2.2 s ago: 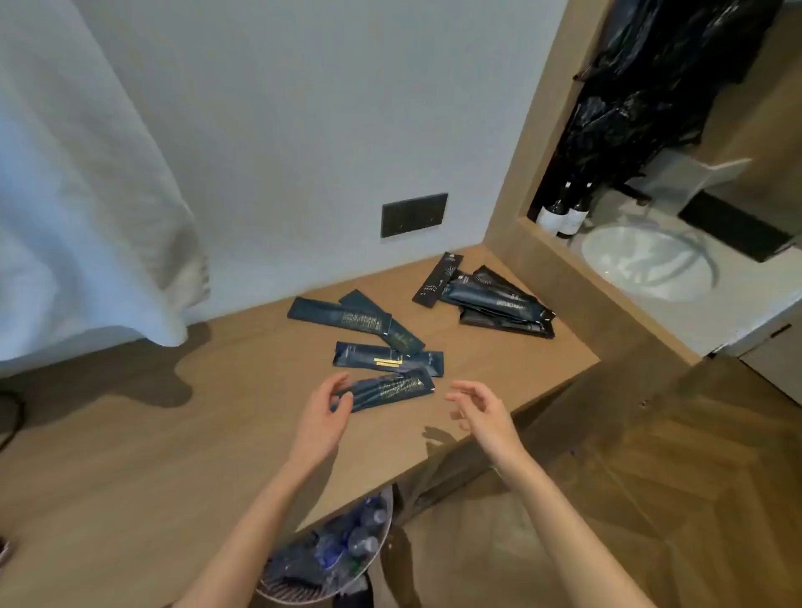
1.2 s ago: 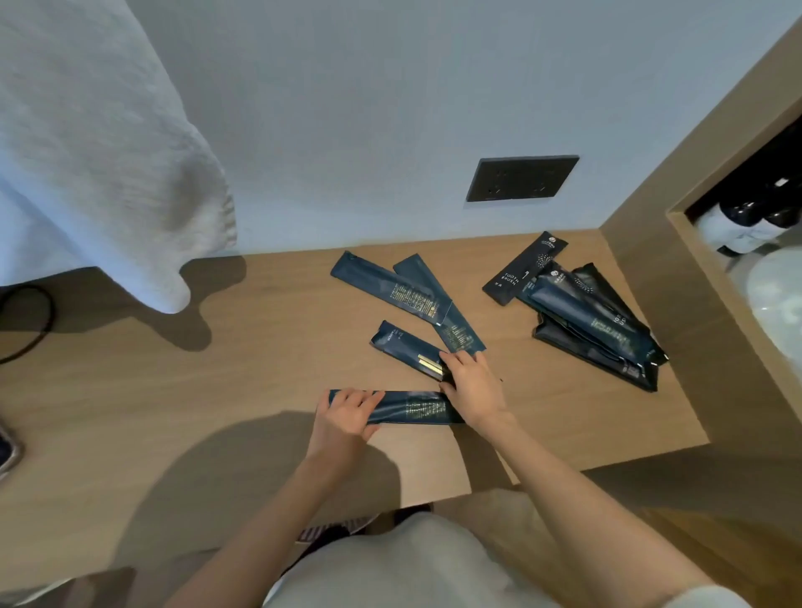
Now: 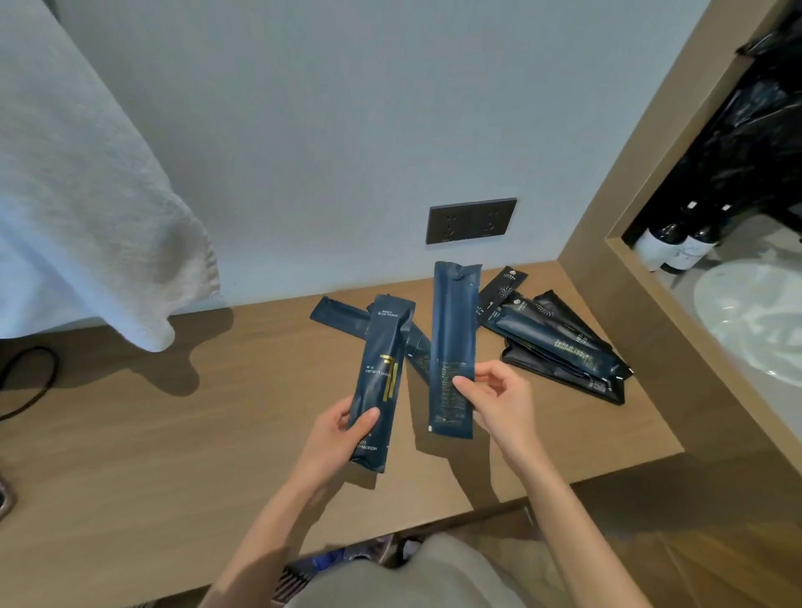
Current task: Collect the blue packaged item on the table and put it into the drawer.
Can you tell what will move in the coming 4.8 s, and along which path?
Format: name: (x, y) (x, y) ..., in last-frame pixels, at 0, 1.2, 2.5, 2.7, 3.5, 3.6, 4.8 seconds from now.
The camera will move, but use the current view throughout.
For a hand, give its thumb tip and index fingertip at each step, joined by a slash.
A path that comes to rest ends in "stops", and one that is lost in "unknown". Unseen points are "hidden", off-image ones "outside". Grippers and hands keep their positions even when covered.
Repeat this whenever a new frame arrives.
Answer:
blue packet with gold print: (380, 381) (289, 364) (393, 327) (503, 380) outside outside outside
blue packet with gold print: (454, 350) (311, 374) (404, 350) (512, 414) outside outside outside
blue packet with gold print: (348, 318) (367, 328) (558, 344) (708, 437) outside outside outside
blue packet with gold print: (415, 345) (407, 336) (537, 437) (588, 490) outside outside outside
left hand: (378, 409)/(384, 398) (314, 389)/(295, 369) (393, 382)/(390, 358) (497, 443)/(497, 417) outside outside outside
right hand: (456, 380)/(458, 376) (413, 355)/(424, 329) (591, 385)/(592, 402) (699, 458)/(716, 496) outside outside outside

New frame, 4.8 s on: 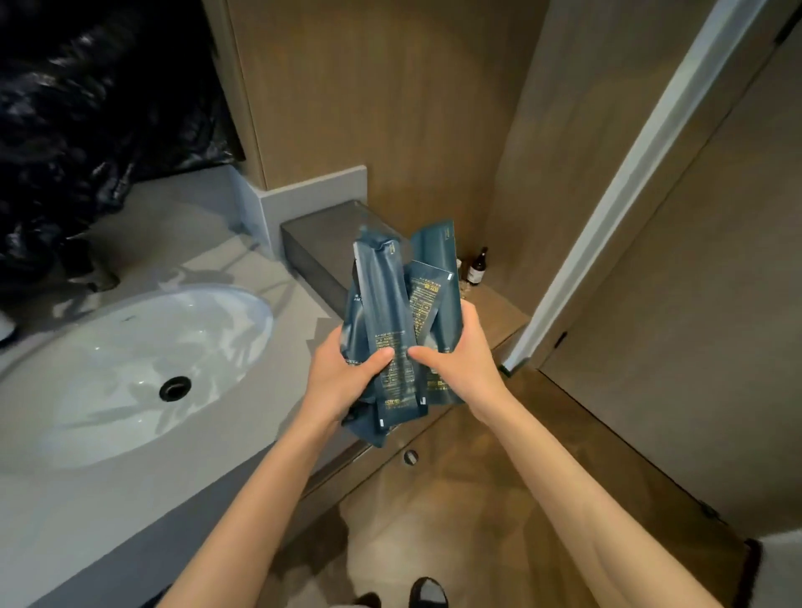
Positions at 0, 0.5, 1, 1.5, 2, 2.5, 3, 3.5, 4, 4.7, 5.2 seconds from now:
blue packet with gold print: (357, 332) (333, 227) (338, 220) (351, 238) stops
blue packet with gold print: (390, 332) (360, 227) (353, 229) (364, 237) stops
blue packet with gold print: (442, 307) (393, 203) (379, 218) (381, 228) (392, 229) stops
blue packet with gold print: (414, 332) (380, 229) (354, 269) (352, 275) (360, 267) stops
dark gray box drawer: (388, 291) (388, 291) (388, 291) (388, 291) (388, 291) (390, 289) (388, 294) (412, 307) (416, 305) (426, 318) (432, 321)
left hand: (392, 351)/(374, 328) (366, 236)/(351, 230) (361, 223)/(328, 215) (363, 239)/(330, 226) (346, 258)/(323, 248) (380, 294)/(383, 295) (400, 309)/(405, 302) (410, 313)/(411, 329) (394, 307)/(356, 306) (398, 350)/(380, 318) (411, 360)/(387, 328)
right hand: (407, 342)/(437, 295) (375, 234)/(388, 196) (361, 234)/(384, 204) (371, 244)/(375, 221) (414, 253)/(394, 234) (419, 263)/(394, 260) (414, 261)/(392, 261) (413, 264)/(391, 260) (414, 267)/(391, 259) (416, 272)/(391, 259) (413, 276)/(391, 259)

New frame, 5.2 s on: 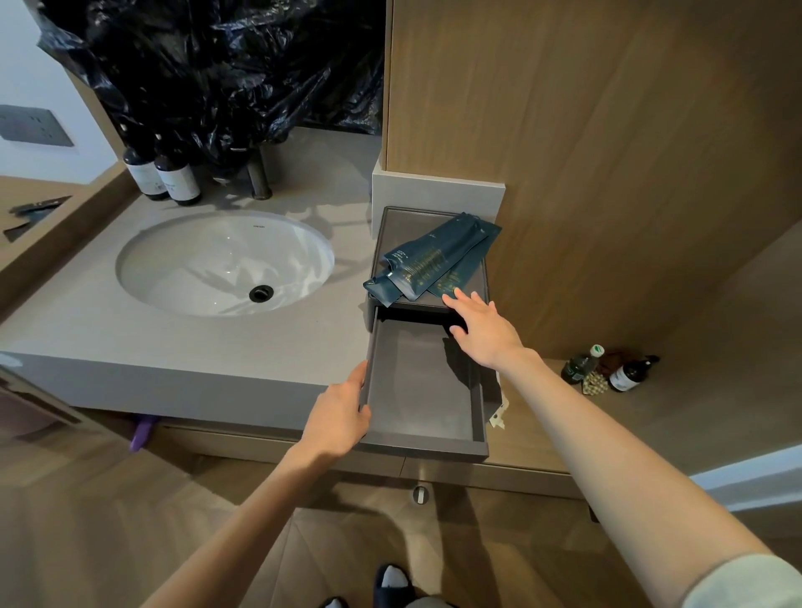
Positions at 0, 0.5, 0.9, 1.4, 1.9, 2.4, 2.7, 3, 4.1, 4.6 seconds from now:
blue packet with gold print: (429, 249) (429, 249) (427, 250) (428, 250) (427, 244) (423, 243) (420, 230) (412, 227) (320, 313) (316, 315)
blue packet with gold print: (441, 261) (441, 261) (439, 260) (436, 266) (436, 269) (437, 263) (457, 262) (465, 277) (417, 394) (388, 374)
left hand: (368, 402)/(373, 355) (379, 288)/(369, 256) (405, 253)/(403, 230) (416, 267)/(406, 247) (413, 264)/(407, 247) (410, 260)/(405, 244) (404, 254)/(398, 239) (398, 272)/(393, 253) (311, 365)/(308, 335) (305, 365)/(302, 334)
right hand: (451, 325)/(443, 293) (450, 291)/(441, 282) (438, 258)/(449, 237) (423, 247)/(459, 234) (418, 241)/(461, 238) (433, 244)/(458, 236) (451, 244)/(464, 239) (470, 269)/(465, 255) (420, 383)/(417, 368) (397, 358)/(409, 347)

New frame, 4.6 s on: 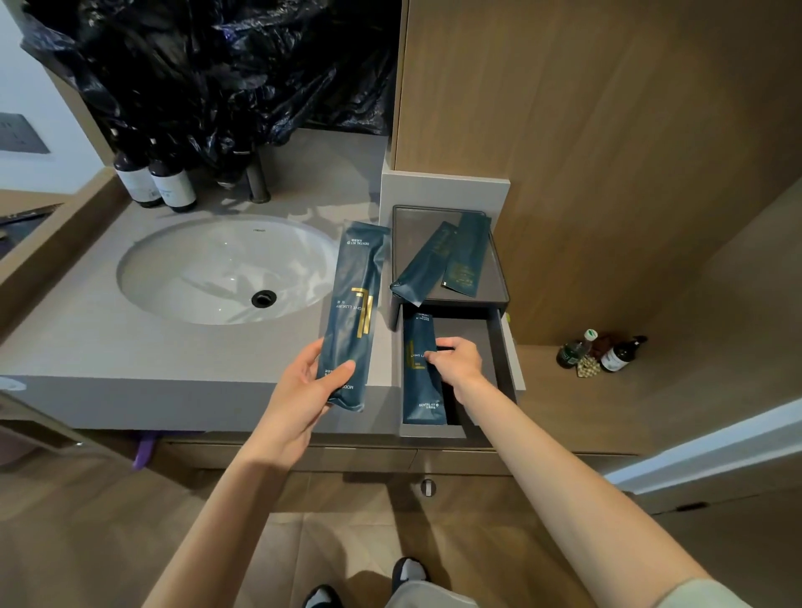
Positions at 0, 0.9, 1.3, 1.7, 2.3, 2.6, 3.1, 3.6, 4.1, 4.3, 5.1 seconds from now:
blue packet with gold print: (352, 316) (364, 310) (377, 321) (406, 352) (489, 394) (454, 373) (441, 373) stops
left hand: (354, 365)/(343, 335) (363, 353)/(356, 329) (362, 360)/(362, 330) (382, 360)/(395, 342) (411, 363)/(396, 324) (410, 376)/(404, 331) (410, 376)/(403, 332) (412, 376)/(406, 331) (411, 375)/(406, 331) (411, 377)/(406, 332) (432, 273)/(421, 241)
right hand: (425, 353)/(434, 342) (427, 412)/(414, 338) (430, 338)/(428, 317) (420, 341)/(411, 329) (487, 363)/(484, 370) (461, 347)/(461, 347) (454, 352)/(454, 348) (453, 357)/(454, 352) (439, 414)/(428, 333) (435, 418)/(427, 333) (461, 270)/(462, 244)

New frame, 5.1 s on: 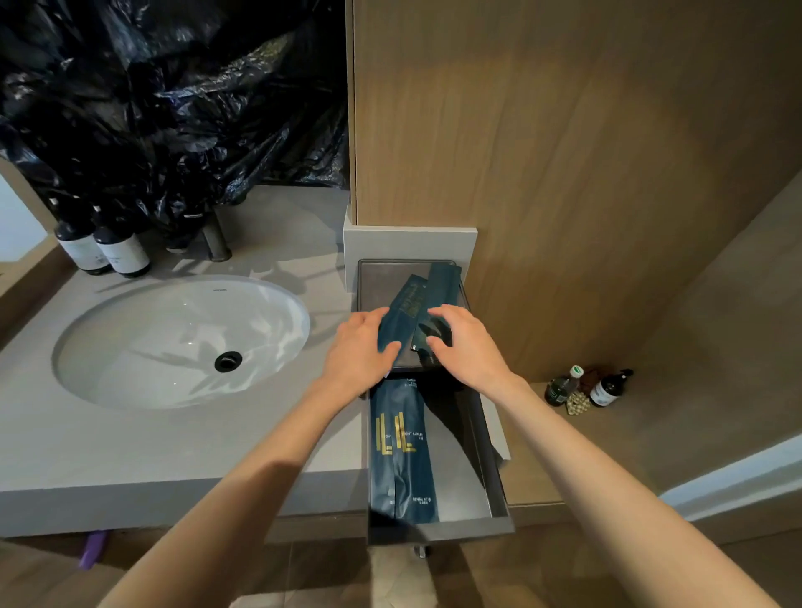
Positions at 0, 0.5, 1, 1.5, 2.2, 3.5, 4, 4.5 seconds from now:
blue packet with gold print: (440, 305) (439, 302) (438, 291) (455, 317) (488, 462) (430, 446) stops
blue packet with gold print: (400, 321) (402, 311) (395, 313) (364, 311) (343, 401) (327, 425) stops
left hand: (398, 342)/(385, 306) (402, 346)/(389, 304) (395, 349)/(378, 304) (372, 339)/(374, 324) (351, 419)/(352, 394) (338, 444)/(341, 421) stops
right hand: (428, 335)/(428, 306) (406, 337)/(427, 298) (457, 319)/(449, 294) (463, 338)/(459, 317) (498, 454)/(493, 425) (398, 460)/(396, 407) (395, 447)/(400, 403) (417, 453)/(420, 411)

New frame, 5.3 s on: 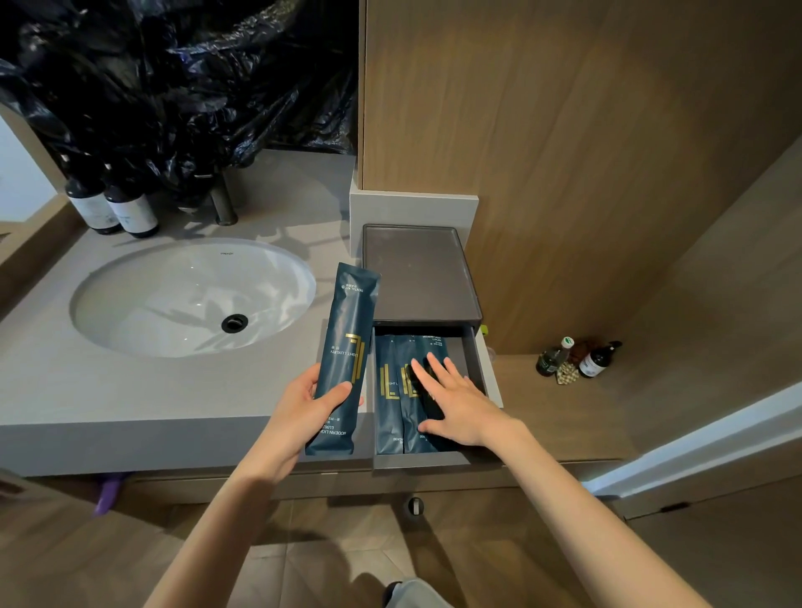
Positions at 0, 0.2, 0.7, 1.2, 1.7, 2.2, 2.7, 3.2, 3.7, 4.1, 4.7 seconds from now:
blue packet with gold print: (436, 392) (437, 393) (436, 392) (437, 393) (464, 408) stops
blue packet with gold print: (343, 359) (342, 358) (346, 360) (358, 358) (367, 360) (421, 396) (465, 391) (451, 421) (461, 389) stops
left hand: (351, 383)/(353, 365) (348, 383)/(352, 366) (352, 384)/(355, 367) (364, 382)/(366, 365) (375, 382)/(378, 366) (407, 409)/(420, 396) (437, 375)/(420, 354) (438, 406)/(430, 397) (448, 371)/(439, 366) (452, 379)/(433, 356) (457, 423)/(453, 364)
right hand: (419, 421)/(413, 357) (437, 439)/(423, 359) (420, 442)/(418, 363) (411, 437)/(420, 365) (418, 379)/(424, 335) (432, 387)/(428, 375) (479, 390)/(469, 379) (493, 393)/(496, 371) (498, 391)/(486, 388) (493, 405)/(490, 387) (489, 418)/(486, 384)

